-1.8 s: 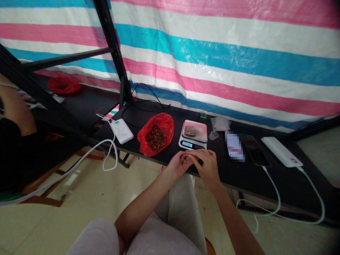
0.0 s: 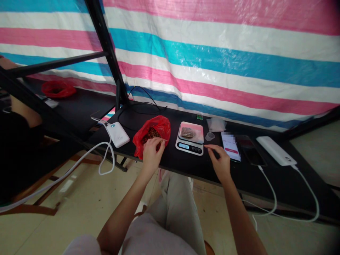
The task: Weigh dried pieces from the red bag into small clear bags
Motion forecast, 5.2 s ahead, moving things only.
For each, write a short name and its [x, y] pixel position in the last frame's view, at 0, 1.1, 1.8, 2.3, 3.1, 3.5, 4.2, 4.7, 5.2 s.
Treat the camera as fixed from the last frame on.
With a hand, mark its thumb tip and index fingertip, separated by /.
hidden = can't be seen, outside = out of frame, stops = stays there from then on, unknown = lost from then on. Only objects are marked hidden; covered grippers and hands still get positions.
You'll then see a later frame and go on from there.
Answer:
left hand: [164, 142]/[167, 143] [188, 141]/[189, 132] [179, 137]/[184, 136] [180, 139]/[184, 135] [181, 140]/[185, 138] [181, 140]/[184, 138] [180, 151]/[189, 152] [184, 160]/[193, 158] [164, 137]/[170, 136]
right hand: [209, 149]/[205, 148] [198, 136]/[197, 133] [197, 137]/[196, 133] [198, 137]/[197, 135] [196, 135]/[196, 133] [196, 135]/[197, 134] [194, 155]/[193, 153] [184, 168]/[181, 166] [203, 144]/[202, 141]

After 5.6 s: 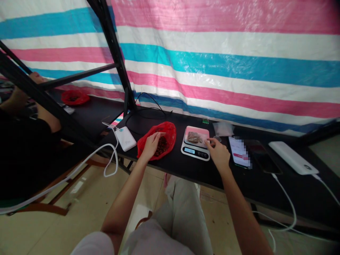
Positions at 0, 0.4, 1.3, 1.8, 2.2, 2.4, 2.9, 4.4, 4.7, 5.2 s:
small clear zip bag: [195, 137] [195, 138] [191, 147] [188, 147] [188, 149] [188, 148] [190, 151] [193, 152] stops
left hand: [161, 133]/[167, 134] [169, 138]/[174, 139] [188, 138]/[188, 142] [185, 137]/[186, 139] [185, 138]/[185, 139] [184, 138]/[185, 140] [185, 139]/[186, 142] [192, 144]/[192, 144] stops
right hand: [206, 142]/[207, 141] [204, 141]/[204, 142] [198, 140]/[199, 136] [196, 140]/[195, 142] [196, 144]/[196, 145] [197, 143]/[195, 144] [198, 143]/[197, 146] [196, 144]/[195, 145] stops

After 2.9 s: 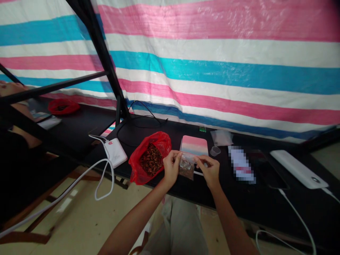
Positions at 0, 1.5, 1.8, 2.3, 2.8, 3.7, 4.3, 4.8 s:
small clear zip bag: [186, 166] [190, 168] [190, 168] [190, 169] [188, 168] [162, 126] stops
small clear zip bag: hidden hidden hidden hidden hidden hidden [224, 135] [179, 144]
left hand: [181, 153]/[182, 155] [189, 158]/[189, 158] [188, 159]/[189, 160] [188, 159]/[189, 160] [184, 157]/[186, 159] [177, 154]/[179, 152] [181, 155]/[183, 154] [182, 154]/[183, 152]
right hand: [195, 158]/[194, 160] [193, 158]/[192, 159] [193, 159]/[192, 160] [192, 159]/[191, 162] [192, 159]/[191, 162] [216, 137]/[210, 133] [223, 134]/[223, 133] [184, 154]/[185, 153]

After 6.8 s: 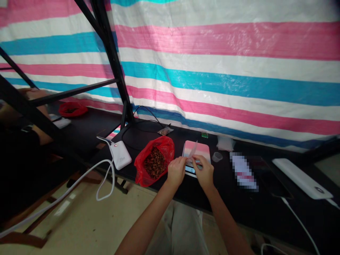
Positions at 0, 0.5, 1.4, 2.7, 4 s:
small clear zip bag: [193, 151] [188, 154] [196, 167] [198, 166] [197, 152]
left hand: [186, 161]/[187, 160] [185, 161]/[186, 155] [198, 172]/[199, 159] [201, 175]/[196, 159] [190, 160]/[186, 150]
right hand: [192, 159]/[191, 157] [190, 162]/[189, 161] [199, 162]/[197, 159] [197, 167]/[198, 157] [219, 151]/[219, 149]

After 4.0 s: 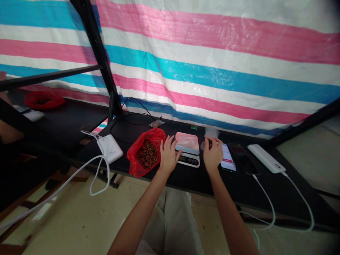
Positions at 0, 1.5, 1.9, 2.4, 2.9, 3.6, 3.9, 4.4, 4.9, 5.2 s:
small clear plastic cup: [205, 145] [153, 152] [150, 154] [150, 153] [150, 153] [146, 153] [156, 150] [207, 145] [205, 141] [205, 140]
left hand: [181, 150]/[177, 141] [139, 140]/[142, 141] [139, 137]/[144, 136] [135, 138]/[140, 138] [135, 137]/[139, 141] [132, 137]/[137, 138] [136, 137]/[137, 128] [194, 150]/[194, 136] [194, 149]/[194, 137] [195, 144]/[195, 135]
right hand: [207, 140]/[206, 138] [156, 155]/[153, 154] [151, 158]/[149, 151] [150, 156]/[151, 151] [148, 157]/[148, 149] [144, 156]/[144, 149] [154, 155]/[155, 145] [203, 147]/[206, 140] [200, 142]/[202, 135] [202, 143]/[202, 136]

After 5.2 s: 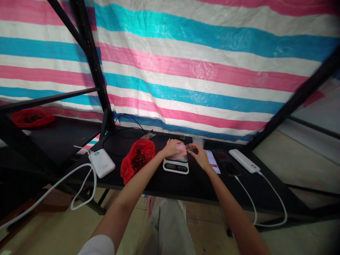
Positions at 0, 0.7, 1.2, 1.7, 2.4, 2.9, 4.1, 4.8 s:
small clear plastic cup: [191, 148] [184, 138] [186, 139] [152, 159] [148, 163] [148, 162] [144, 161] [191, 151]
left hand: [183, 152]/[183, 145] [183, 146]/[182, 141] [183, 149]/[182, 142] [145, 152]/[155, 140] [149, 145]/[147, 146] [148, 145]/[141, 152] [143, 138]/[139, 140] [181, 156]/[180, 142]
right hand: [190, 151]/[189, 145] [186, 141]/[181, 138] [189, 142]/[183, 137] [152, 162]/[151, 155] [147, 167]/[149, 160] [148, 163]/[151, 160] [142, 164]/[143, 157] [189, 153]/[191, 148]

